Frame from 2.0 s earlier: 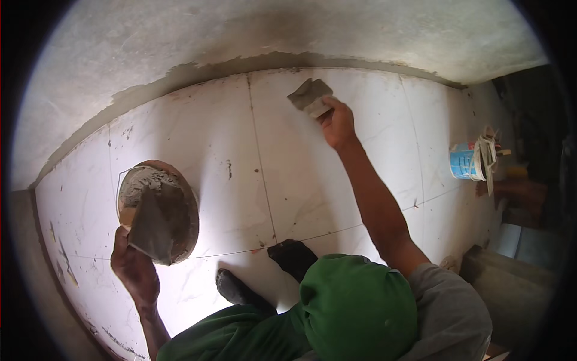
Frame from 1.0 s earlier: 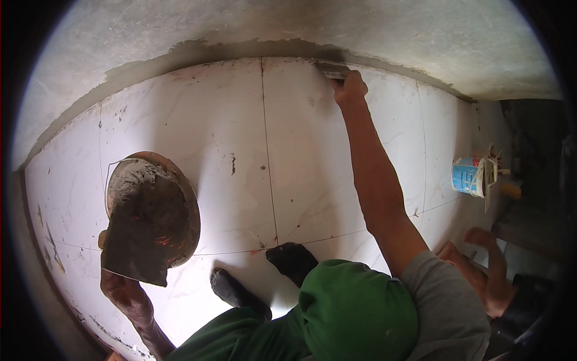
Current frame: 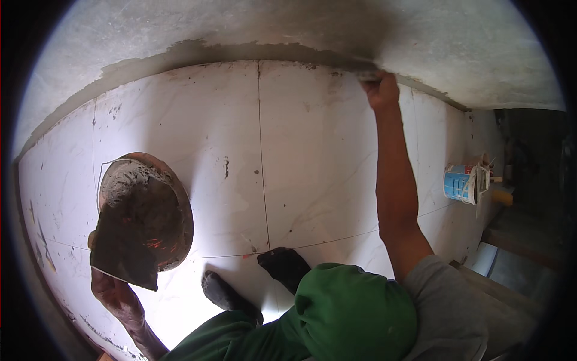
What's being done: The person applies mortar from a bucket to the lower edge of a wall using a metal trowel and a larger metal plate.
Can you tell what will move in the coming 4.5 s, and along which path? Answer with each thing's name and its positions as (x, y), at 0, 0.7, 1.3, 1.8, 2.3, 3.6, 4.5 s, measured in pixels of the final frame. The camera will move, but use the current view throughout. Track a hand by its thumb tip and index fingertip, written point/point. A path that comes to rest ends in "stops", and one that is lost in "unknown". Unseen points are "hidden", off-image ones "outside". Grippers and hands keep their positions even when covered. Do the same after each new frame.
small metal trowel: (368, 73) (349, 50) (385, 69) (319, 62) (383, 66) (301, 56) (149, 227)
large rectangular metal plate: (123, 253) (127, 255) (124, 250) (122, 249) (117, 261) (126, 257) (139, 232)
left hand: (114, 260)/(106, 235) (118, 261)/(110, 238) (113, 260)/(107, 237) (112, 262)/(108, 241) (108, 274)/(103, 256) (113, 270)/(109, 253) (131, 243)/(144, 224)
right hand: (380, 64)/(374, 63) (359, 47)/(356, 42) (381, 77)/(375, 79) (313, 68)/(315, 63) (372, 67)/(368, 73) (294, 61)/(295, 63) (200, 240)/(174, 225)

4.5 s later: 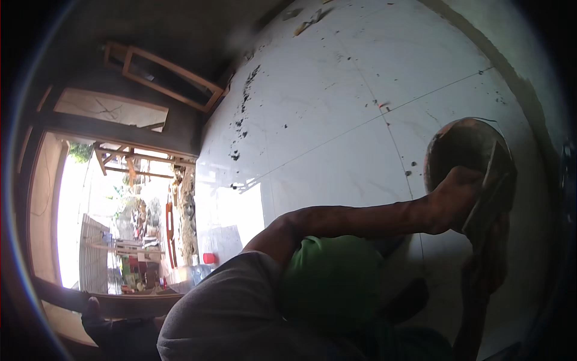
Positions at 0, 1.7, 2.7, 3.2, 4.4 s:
small metal trowel: (482, 194) hidden (551, 248) (546, 212) (551, 192)
large rectangular metal plate: (491, 194) hidden (503, 250) (423, 130) (393, 117)
left hand: (485, 187)/(493, 195) (348, 148)/(366, 149) (501, 240)/(517, 230) (400, 126)/(415, 114) (377, 115)/(387, 109)
right hand: (483, 248)/(492, 224) (464, 210)/(464, 194) (527, 280)/(540, 266) (543, 228)/(546, 221) (552, 203)/(552, 204)

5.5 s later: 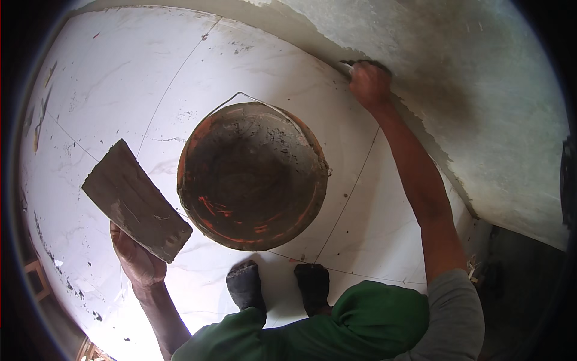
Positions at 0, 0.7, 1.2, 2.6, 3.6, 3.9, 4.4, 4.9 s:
small metal trowel: (349, 66) (340, 50) (273, 175) (337, 75) (308, 52) (289, 45) (289, 45) (269, 31)
large rectangular metal plate: (136, 201) (133, 197) (213, 189) (250, 207) (114, 148) stops
left hand: (121, 219)/(130, 198) (125, 211)/(130, 194) (197, 197)/(210, 169) (231, 214)/(243, 195) (108, 158)/(115, 153) (113, 156)/(114, 155) (112, 154)/(114, 155) (113, 155)/(117, 158)
right hand: (357, 73)/(357, 74) (346, 58)/(349, 60) (326, 144)/(307, 138) (358, 96)/(351, 85) (319, 60)/(322, 62) (295, 47)/(302, 47) (300, 47)/(306, 47) (274, 33)/(281, 31)

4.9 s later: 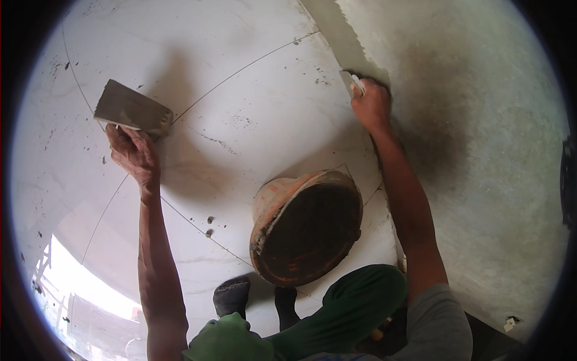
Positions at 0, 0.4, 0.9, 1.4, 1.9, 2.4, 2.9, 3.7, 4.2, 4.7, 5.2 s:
small metal trowel: (352, 79) (374, 71) (364, 62) (349, 52) (363, 71) (356, 66) (349, 72) (351, 73) (364, 91) (380, 143) (386, 254)
large rectangular metal plate: (133, 108) (136, 106) (140, 107) (141, 106) (141, 108) (137, 107) (135, 107) (134, 103) (131, 104) (115, 108) (339, 244)
left hand: (126, 119)/(126, 122) (128, 122)/(124, 121) (128, 119)/(126, 122) (134, 119)/(129, 116) (131, 118)/(128, 117) (130, 113)/(124, 107) (130, 113)/(123, 108) (128, 110)/(122, 105) (128, 109)/(122, 106) (106, 115)/(113, 108) (336, 263)/(326, 228)
right hand: (356, 86)/(362, 87) (373, 80)/(381, 88) (362, 72)/(371, 77) (353, 57)/(359, 60) (361, 80)/(366, 89) (350, 76)/(351, 86) (346, 84)/(348, 94) (344, 86)/(346, 92) (357, 100)/(355, 110) (375, 154)/(374, 157) (397, 260)/(386, 257)

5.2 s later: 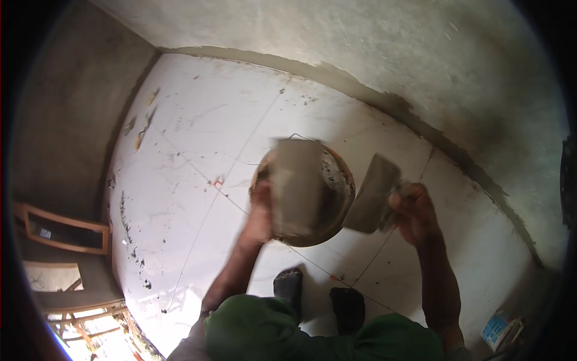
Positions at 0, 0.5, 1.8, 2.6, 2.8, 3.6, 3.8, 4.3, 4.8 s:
small metal trowel: (373, 194) (368, 222) (425, 163) (437, 148) (435, 145) (412, 134) (411, 125) (407, 110) (339, 212)
large rectangular metal plate: (297, 187) (333, 216) (317, 216) (207, 186) (215, 182) (211, 191) (214, 187) (220, 191) (322, 214)
left hand: (266, 188)/(285, 178) (325, 221)/(342, 211) (309, 216)/(321, 199) (194, 201)/(200, 187) (202, 194)/(210, 182) (202, 197)/(211, 188) (203, 193)/(212, 184) (208, 195)/(220, 187) (315, 212)/(331, 205)
right hand: (395, 198)/(389, 203) (386, 215)/(379, 220) (427, 185)/(427, 172) (441, 153)/(444, 154) (440, 151)/(444, 153) (424, 141)/(424, 142) (421, 133)/(421, 134) (413, 121)/(415, 123) (360, 204)/(352, 206)

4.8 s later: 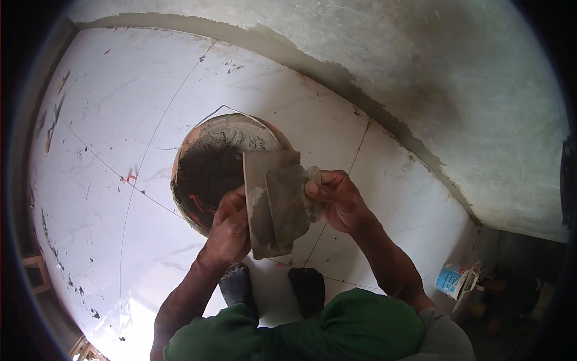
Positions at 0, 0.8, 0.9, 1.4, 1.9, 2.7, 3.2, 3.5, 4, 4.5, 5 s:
small metal trowel: (290, 199) (327, 70) (339, 77) (316, 84) (348, 94) (370, 127) (356, 181) (333, 217) (392, 154) (362, 116) (383, 124)
large rectangular metal plate: (270, 203) (183, 194) (184, 194) (194, 182) (185, 186) (226, 182) (289, 179) (298, 157) (320, 210) (197, 199) (172, 182)
left hand: (262, 202)/(278, 190) (165, 200)/(178, 180) (166, 198)/(178, 179) (173, 186)/(187, 171) (165, 193)/(180, 178) (204, 191)/(220, 174) (285, 185)/(301, 167) (295, 173)/(307, 151) (304, 209)/(315, 191) (187, 213)/(190, 196) (153, 221)/(158, 185)
right hand: (315, 186)/(305, 189) (326, 82)/(331, 86) (339, 88)/(343, 93) (321, 97)/(322, 99) (347, 107)/(347, 111) (379, 134)/(375, 133) (370, 190)/(365, 186) (345, 240)/(344, 226) (389, 176)/(392, 160) (370, 127)/(370, 124) (390, 131)/(390, 130)

